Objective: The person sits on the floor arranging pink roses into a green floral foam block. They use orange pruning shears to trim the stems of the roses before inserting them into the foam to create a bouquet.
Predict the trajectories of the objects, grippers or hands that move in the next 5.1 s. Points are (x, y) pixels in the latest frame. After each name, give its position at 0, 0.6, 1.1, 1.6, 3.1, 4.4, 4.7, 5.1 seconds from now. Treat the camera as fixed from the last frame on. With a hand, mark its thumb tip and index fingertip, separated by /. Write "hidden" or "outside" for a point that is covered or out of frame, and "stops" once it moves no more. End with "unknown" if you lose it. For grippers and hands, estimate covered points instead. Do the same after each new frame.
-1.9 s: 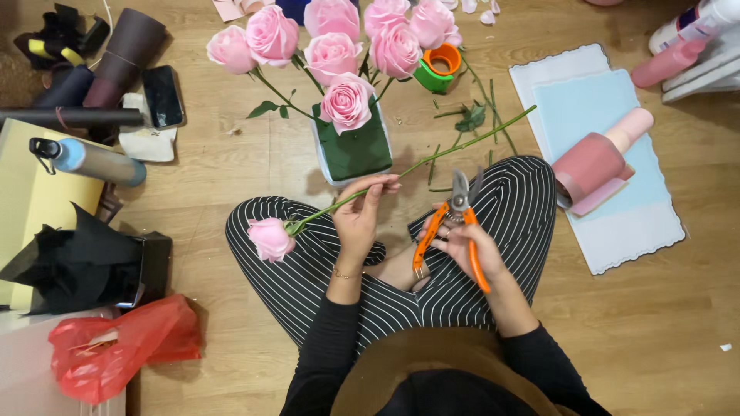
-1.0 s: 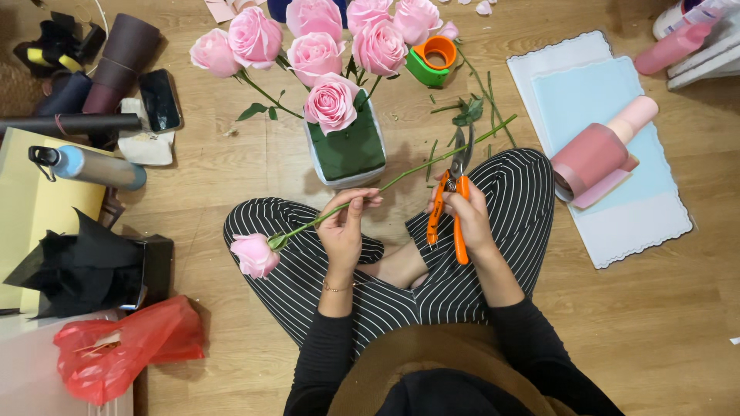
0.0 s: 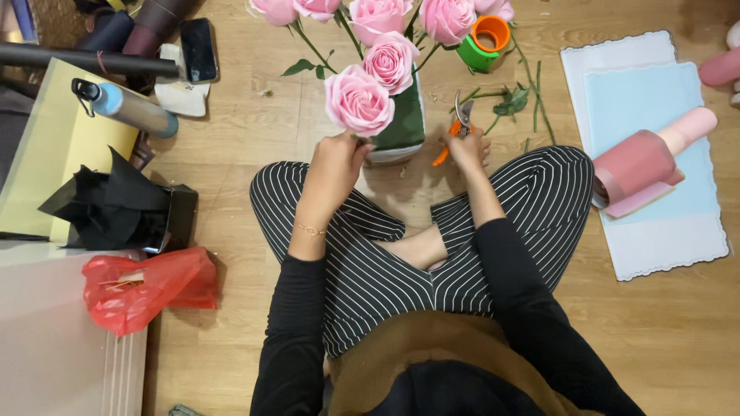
pink rose with long stem: (358, 102) (351, 73) (229, 116) (262, 208) (321, 83) (206, 14) outside outside
orange pruning shears: (457, 129) (453, 130) (473, 161) (444, 205) (441, 138) (429, 138) stops
left hand: (366, 146)/(362, 148) (374, 137)/(368, 135) (342, 144)/(342, 140) (360, 176)/(360, 176) (367, 149)/(366, 149) (319, 61)/(319, 57) (333, 56)/(332, 53) (361, 71)/(359, 65)
right hand: (439, 132)/(471, 132) (438, 138)/(461, 138) (465, 160)/(462, 155) (433, 217)/(437, 180) (421, 149)/(458, 136) (428, 159)/(423, 150) (430, 158)/(425, 148) (431, 156)/(429, 143)

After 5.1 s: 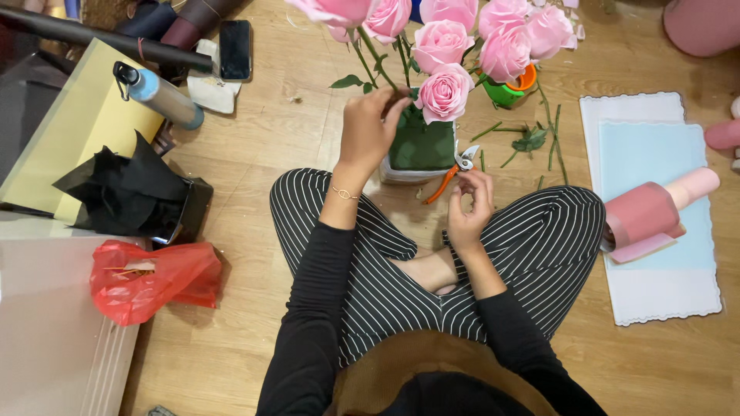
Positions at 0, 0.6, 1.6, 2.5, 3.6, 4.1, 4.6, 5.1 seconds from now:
pink rose with long stem: (333, 10) (369, 2) (380, 25) (393, 19) (378, 40) (400, 51) (409, 58) (398, 59)
left hand: (410, 98)/(409, 93) (409, 102)/(412, 94) (411, 118)/(413, 112) (410, 107)/(408, 108) (409, 104)/(403, 107) (414, 109)/(409, 112) (417, 113)/(410, 110) (412, 107)/(410, 109)
right hand: (460, 185)/(461, 173) (446, 187)/(460, 164) (431, 186)/(456, 150) (424, 189)/(457, 150) (426, 187)/(456, 150) (424, 186)/(457, 149) (427, 188)/(456, 150) (412, 175)/(459, 117)

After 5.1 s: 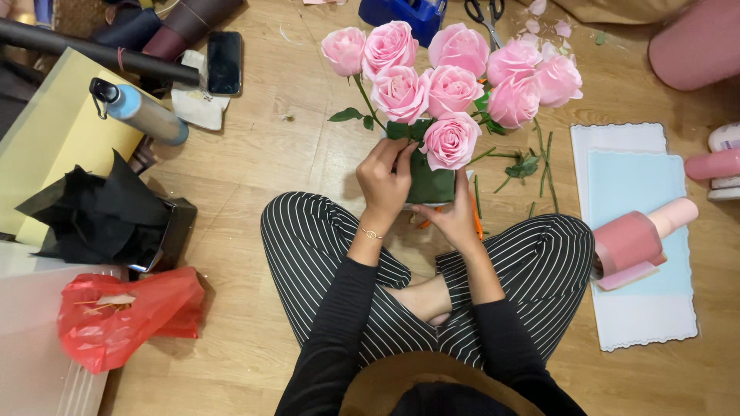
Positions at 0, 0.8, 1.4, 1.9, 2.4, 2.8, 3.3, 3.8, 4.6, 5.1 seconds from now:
pink rose with long stem: (400, 94) (357, 59) (319, 97) (383, 105) (383, 100) (289, 103) (253, 143) (238, 157) (302, 114) (379, 102)
left hand: (413, 143)/(411, 145) (403, 124)/(400, 127) (392, 134)/(386, 147) (414, 145)/(405, 152) (409, 141)/(405, 147) (380, 131)/(374, 144) (371, 133)/(365, 149) (356, 137)/(350, 151) (384, 130)/(376, 143) (412, 138)/(405, 145)
right hand: (409, 207)/(458, 150) (413, 210)/(454, 163) (412, 207)/(453, 157) (410, 204)/(450, 160) (411, 206)/(449, 162) (417, 207)/(452, 164) (416, 207)/(453, 163) (413, 206)/(455, 161) (410, 206)/(451, 153) (412, 205)/(451, 151)

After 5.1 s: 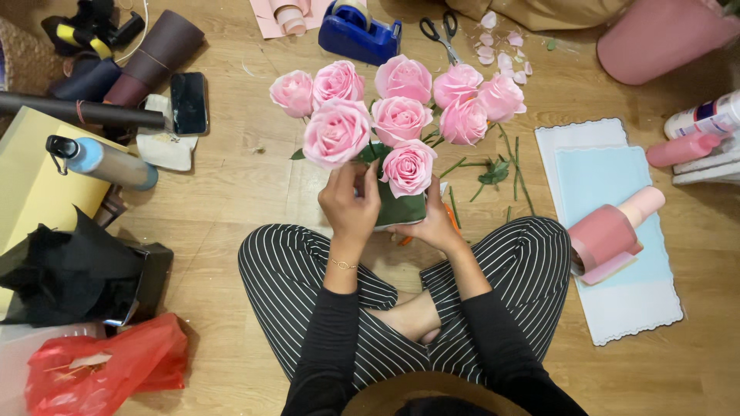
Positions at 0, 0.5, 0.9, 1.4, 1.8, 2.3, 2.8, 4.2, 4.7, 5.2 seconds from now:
pink rose with long stem: (336, 133) (273, 154) (286, 146) (300, 151) (322, 151) (327, 131) (372, 112) (263, 134) (260, 147) (316, 126)
left hand: (374, 164)/(367, 172) (346, 159)/(337, 167) (358, 161)/(346, 170) (364, 161)/(359, 170) (371, 177)/(366, 174) (378, 175)/(374, 174) (379, 175)/(374, 175) (362, 170)/(355, 177) (365, 171)/(356, 180) (375, 173)/(365, 176)

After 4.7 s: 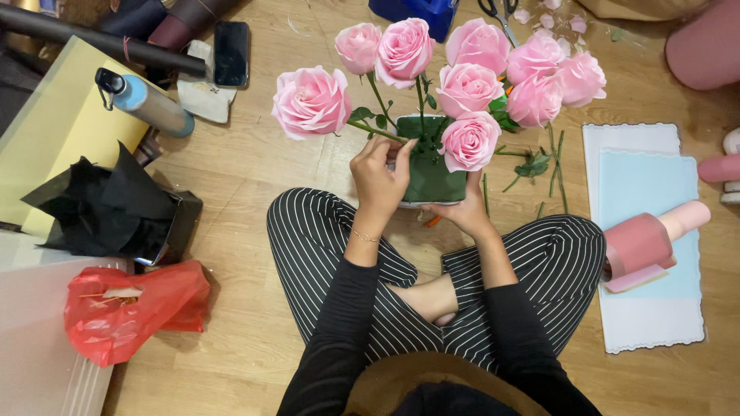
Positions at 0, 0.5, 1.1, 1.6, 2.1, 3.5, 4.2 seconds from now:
pink rose with long stem: (311, 103) (369, 88) (407, 71) (387, 59) (369, 92) (385, 105) (424, 101)
left hand: (414, 142)/(403, 150) (424, 146)/(412, 148) (426, 149)/(416, 146) (427, 147)/(413, 147) (427, 144)/(417, 145) (429, 143)/(416, 144) (425, 142)/(428, 147)

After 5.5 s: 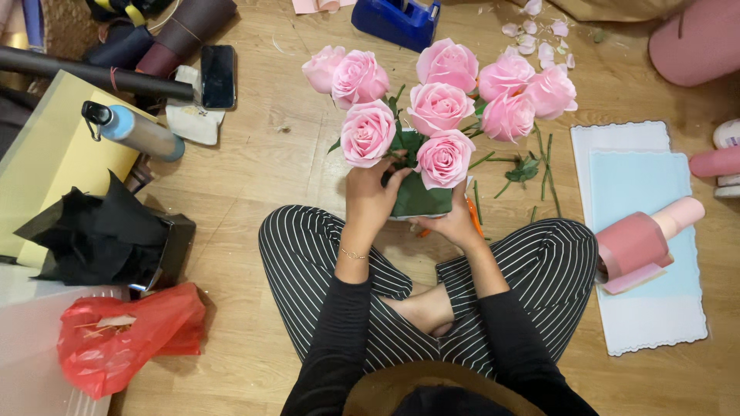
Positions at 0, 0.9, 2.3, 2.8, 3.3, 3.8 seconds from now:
pink rose with leafy stem: (360, 77) (372, 77) (393, 55) (387, 39) (405, 40) (396, 53)
left hand: (412, 168)/(403, 160) (397, 141)/(380, 111) (410, 129)/(396, 108) (408, 126)/(396, 107) (409, 128)/(398, 113) (411, 137)/(401, 123)
right hand: (413, 220)/(449, 170) (413, 220)/(444, 177) (411, 223)/(429, 183) stops

